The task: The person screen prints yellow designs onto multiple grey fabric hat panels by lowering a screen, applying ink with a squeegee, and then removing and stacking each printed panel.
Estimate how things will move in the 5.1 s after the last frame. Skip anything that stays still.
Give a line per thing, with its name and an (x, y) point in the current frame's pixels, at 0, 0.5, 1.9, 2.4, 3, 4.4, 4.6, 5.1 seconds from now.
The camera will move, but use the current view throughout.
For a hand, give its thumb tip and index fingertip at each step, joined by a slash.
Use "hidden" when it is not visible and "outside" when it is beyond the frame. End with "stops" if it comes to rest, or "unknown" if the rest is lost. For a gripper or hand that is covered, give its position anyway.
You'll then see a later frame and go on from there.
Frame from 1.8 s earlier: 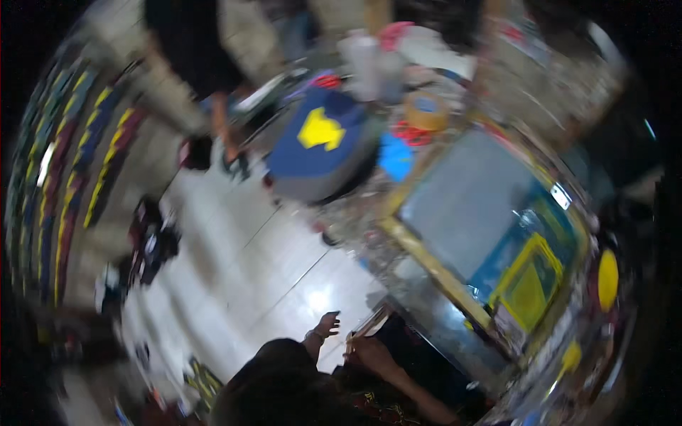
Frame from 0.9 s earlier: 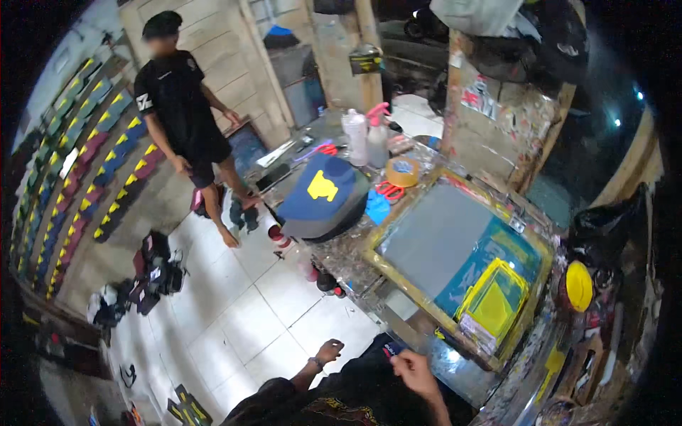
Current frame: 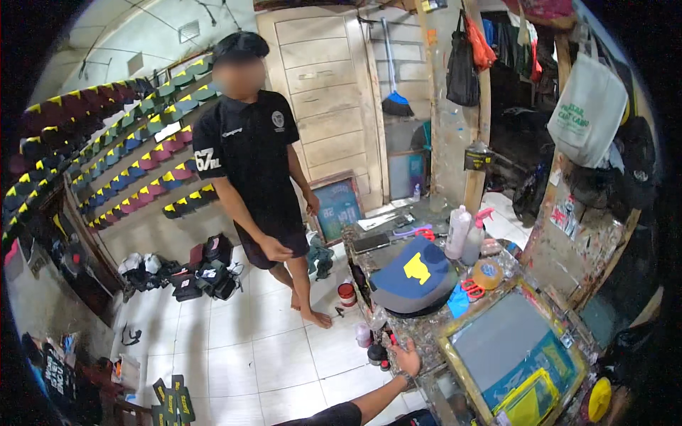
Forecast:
small squeegee: (509, 424) (509, 424) (509, 424) (509, 424) (509, 424) (509, 424) (508, 420) (550, 385)
left hand: (410, 337)/(392, 339) (401, 333)/(388, 327) (397, 330)/(382, 325) (389, 325)/(380, 320) (400, 322)/(383, 325) (410, 329)/(393, 316) (450, 384)/(455, 353) (452, 393)/(469, 362)

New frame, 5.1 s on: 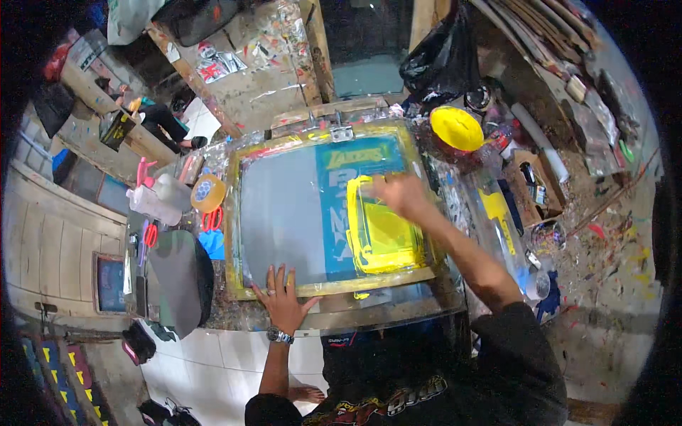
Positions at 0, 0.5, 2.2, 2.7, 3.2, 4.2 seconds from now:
navy fabric hat panel: hidden hidden (178, 265) (190, 275) (190, 275) hidden
left hand: (319, 299)/(291, 270) (319, 296)/(288, 268) (169, 292)/(152, 303) (377, 290)/(374, 264) (375, 284)/(363, 253) (321, 290)/(318, 293)

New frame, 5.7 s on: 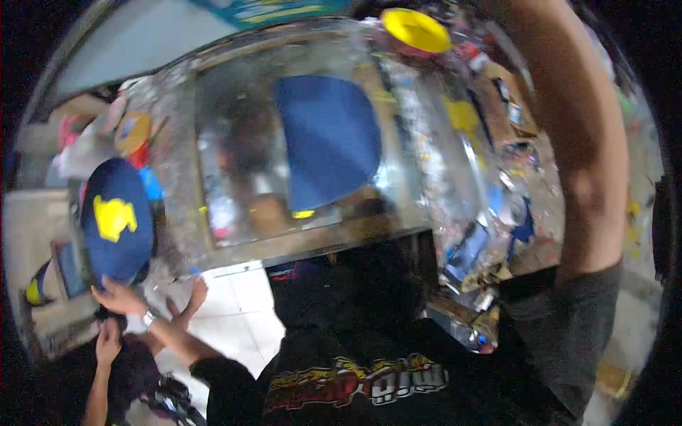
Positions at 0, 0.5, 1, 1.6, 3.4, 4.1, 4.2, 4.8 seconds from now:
wooden screen printing frame: hidden hidden (234, 24) (280, 120) (258, 120) (224, 47) (171, 36) outside
small squeegee: hidden hidden hidden (320, 171) (327, 150) outside outside hidden
navy fabric hat panel: (115, 220) (130, 221) (130, 221) hidden hidden hidden hidden hidden
navy fabric hat panel: (326, 138) (321, 139) (339, 139) (339, 139) (339, 139) (339, 139) (316, 137) (100, 236)
left hand: (103, 280)/(96, 290) (312, 209)/(306, 176) (301, 194)/(283, 158) (219, 204)/(226, 205) (243, 217)/(240, 220) (219, 113)/(190, 114) (276, 94)/(232, 90) (99, 275)/(99, 284)

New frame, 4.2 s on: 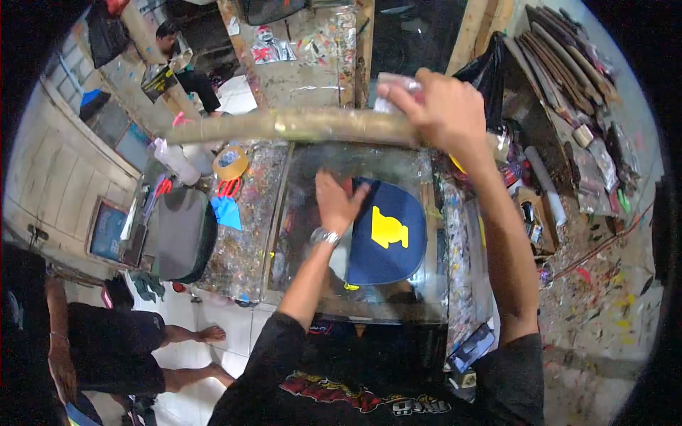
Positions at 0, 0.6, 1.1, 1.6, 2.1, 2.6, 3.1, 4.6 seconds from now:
wooden screen printing frame: (330, 126) (344, 91) (352, 90) (369, 166) (347, 204) (346, 205) (334, 177) (343, 86)
small squeegee: (403, 89) (439, 39) (405, 37) (391, 130) (389, 250) (396, 244) (405, 210) (415, 41)
navy fabric hat panel: (387, 231) (185, 219) (188, 227) (188, 227) (188, 227) (188, 227) (188, 227) hidden
navy fabric hat panel: hidden (392, 232) (394, 232) (179, 229) stops
left hand: (369, 190)/(339, 174) (164, 245)/(158, 252) (377, 288)/(379, 262) (312, 223)/(293, 202) (319, 268)/(320, 276) (317, 274)/(317, 279) (304, 233)/(293, 231) (374, 288)/(376, 261)
right hand: (397, 95)/(435, 97) (435, 44)/(420, 32) (395, 30)/(435, 49) (382, 138)/(416, 137) (387, 249)/(391, 241) (398, 248)/(401, 241) (394, 219)/(421, 205) (401, 42)/(436, 50)

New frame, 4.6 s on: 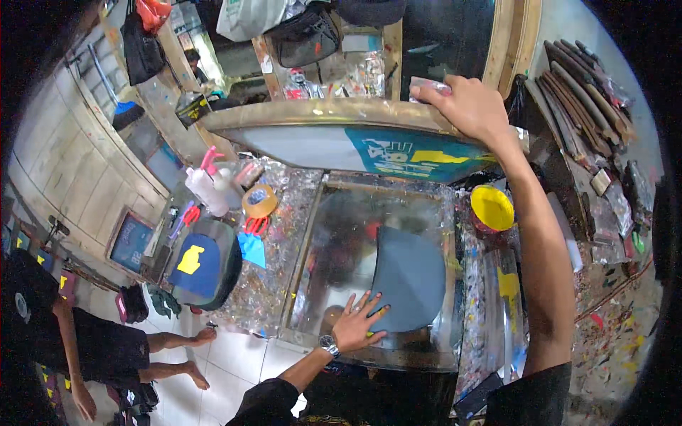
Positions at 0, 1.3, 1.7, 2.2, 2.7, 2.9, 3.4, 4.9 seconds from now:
wooden screen printing frame: (362, 138) (359, 250) (357, 244) (372, 159) (355, 147) (357, 156) (370, 151) (358, 251)
small squeegee: (433, 91) (409, 283) (408, 297) (430, 125) (441, 91) (432, 98) (431, 107) (407, 286)
grey fabric hat panel: (407, 280) hidden hidden (406, 277) (193, 265) (229, 263) stops
left hand: (385, 334)/(388, 307) (333, 318)/(327, 323) (326, 304)/(322, 306) (372, 244)/(355, 233) (185, 284)/(172, 288) (300, 293)/(286, 276) (385, 333)/(389, 310) (331, 319)/(334, 325)
right hand: (419, 94)/(453, 99) (413, 287)/(414, 280) (399, 306)/(417, 293) (411, 128)/(450, 126) (431, 99)/(451, 82) (421, 104)/(450, 98) (417, 110)/(450, 112) (412, 289)/(414, 283)

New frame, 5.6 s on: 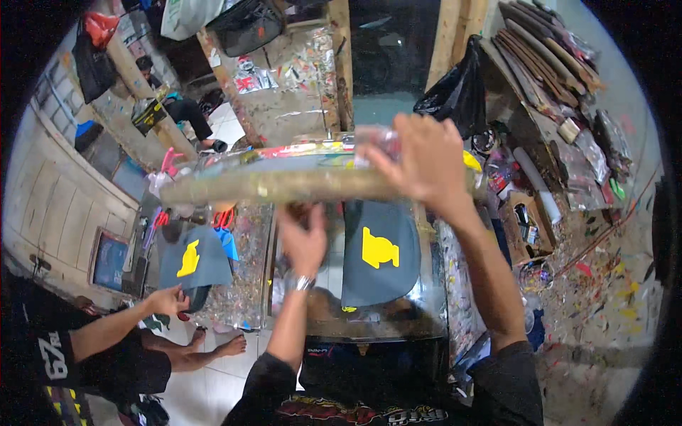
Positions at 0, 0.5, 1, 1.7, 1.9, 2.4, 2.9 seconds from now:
wooden screen printing frame: (320, 176) (288, 122) (299, 111) (300, 116) (304, 142) (314, 217) (319, 233)
small squeegee: (380, 142) (385, 55) (374, 25) (363, 93) (358, 117) (347, 182) (370, 280)
grey fabric hat panel: (380, 251) (298, 277) (173, 264) stops
grey fabric hat panel: hidden (373, 249) (373, 249) (370, 252) (379, 251) (371, 272) hidden
left hand: (312, 211)/(292, 204) (269, 296)/(269, 294) (174, 300)/(163, 303) (357, 312)/(353, 280) (356, 312)/(354, 279) (251, 260)/(250, 241) (291, 296)/(294, 302)
right hand: (359, 156)/(397, 142) (367, 61)/(400, 43) (359, 33)/(386, 33) (330, 28)/(375, 43) unknown

